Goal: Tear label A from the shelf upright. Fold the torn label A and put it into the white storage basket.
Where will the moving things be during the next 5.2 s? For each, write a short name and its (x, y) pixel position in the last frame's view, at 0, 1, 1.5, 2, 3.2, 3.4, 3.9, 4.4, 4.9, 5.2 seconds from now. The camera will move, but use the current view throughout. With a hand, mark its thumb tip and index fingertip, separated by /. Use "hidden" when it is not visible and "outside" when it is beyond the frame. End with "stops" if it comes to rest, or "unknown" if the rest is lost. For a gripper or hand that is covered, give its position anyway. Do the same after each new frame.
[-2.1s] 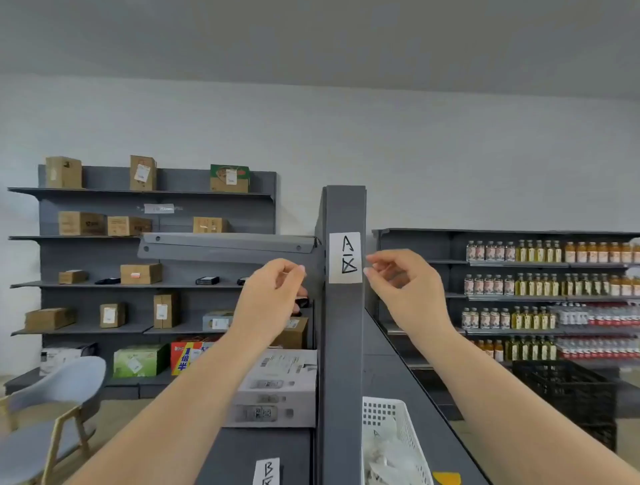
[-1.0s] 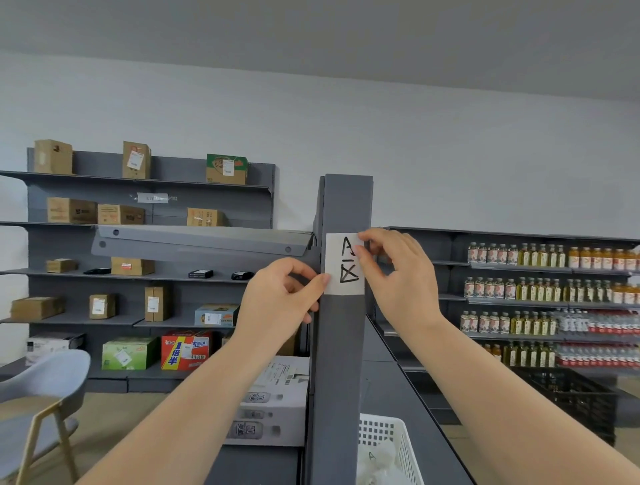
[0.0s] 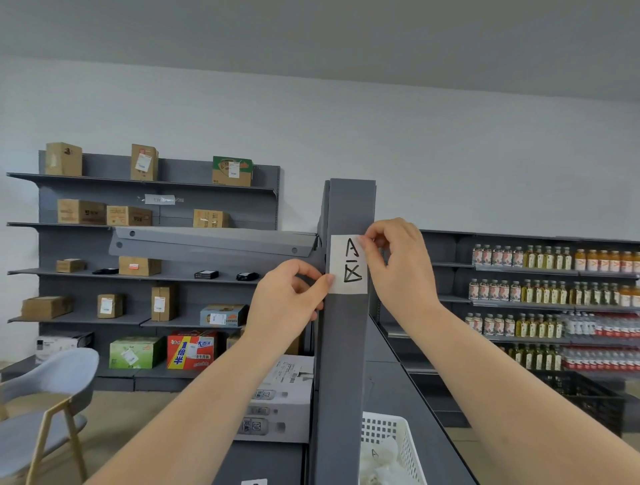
white paper label marked A: (348, 264) (349, 259) (373, 301) (438, 349) (463, 480) (459, 481) outside hidden hidden hidden
left hand: (331, 271)/(322, 275) (313, 255)/(332, 266) (368, 295)/(372, 310) (418, 350)/(431, 356) (458, 477)/(464, 479) (456, 477)/outside outside/(412, 464) outside outside outside
right hand: (364, 237)/(366, 241) (377, 236)/(375, 243) (388, 317)/(391, 321) (439, 357)/(443, 333) outside/(458, 473) outside outside (416, 456)/(416, 455) (403, 473)/(401, 471) (401, 479)/(399, 468)

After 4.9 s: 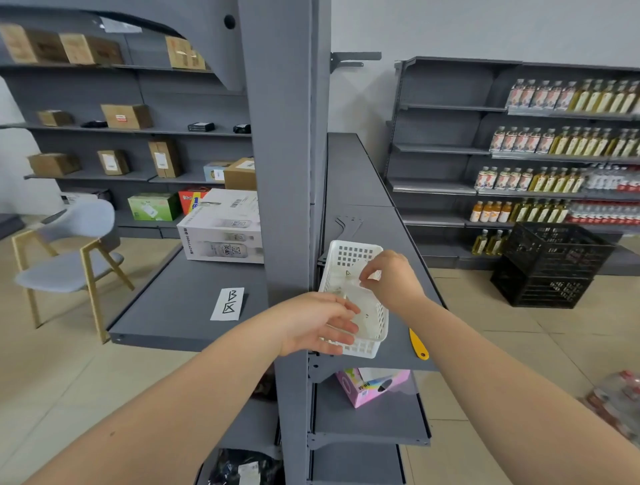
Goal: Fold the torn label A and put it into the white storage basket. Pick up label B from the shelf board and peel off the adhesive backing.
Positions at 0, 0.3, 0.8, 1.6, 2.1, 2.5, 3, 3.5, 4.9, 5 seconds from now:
white paper label marked B: (228, 304) (228, 304) (228, 304) (229, 304) (228, 310) (307, 335) (379, 352) (408, 354) (440, 283) (435, 283)
left hand: (351, 318)/(358, 315) (341, 327)/(348, 325) (240, 336)/(248, 333) (230, 295)/(229, 289) (229, 289)/(227, 288) (309, 313)/(306, 304) (375, 327)/(372, 321) (400, 312)/(404, 323) (355, 272)/(355, 272) (356, 275)/(345, 265)
right hand: (364, 283)/(362, 281) (361, 287)/(361, 279) (365, 284)/(356, 279) (373, 283)/(361, 267) (348, 279)/(342, 271) (357, 289)/(352, 276) (395, 329)/(389, 311) (410, 323)/(403, 314) (461, 263)/(457, 266) (454, 264)/(452, 267)

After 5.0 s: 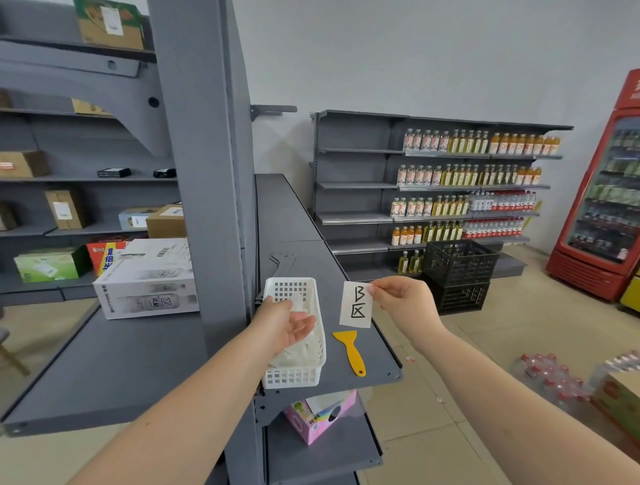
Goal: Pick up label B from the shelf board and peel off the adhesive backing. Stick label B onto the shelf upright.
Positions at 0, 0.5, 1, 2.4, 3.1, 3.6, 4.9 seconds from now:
white paper label marked B: (357, 304) (336, 283) (317, 200) (184, 83) (192, 89) stops
left hand: (291, 307)/(281, 300) (334, 303)/(331, 303) (298, 221)/(301, 233) (165, 101)/(167, 125) (179, 103)/(178, 133) (180, 105)/(170, 139) (197, 121)/(155, 56)
right hand: (370, 285)/(368, 288) (352, 260)/(349, 264) (331, 165)/(331, 174) (197, 39)/(197, 45) (195, 44)/(198, 47) (200, 50)/(210, 42) (195, 137)/(232, 126)

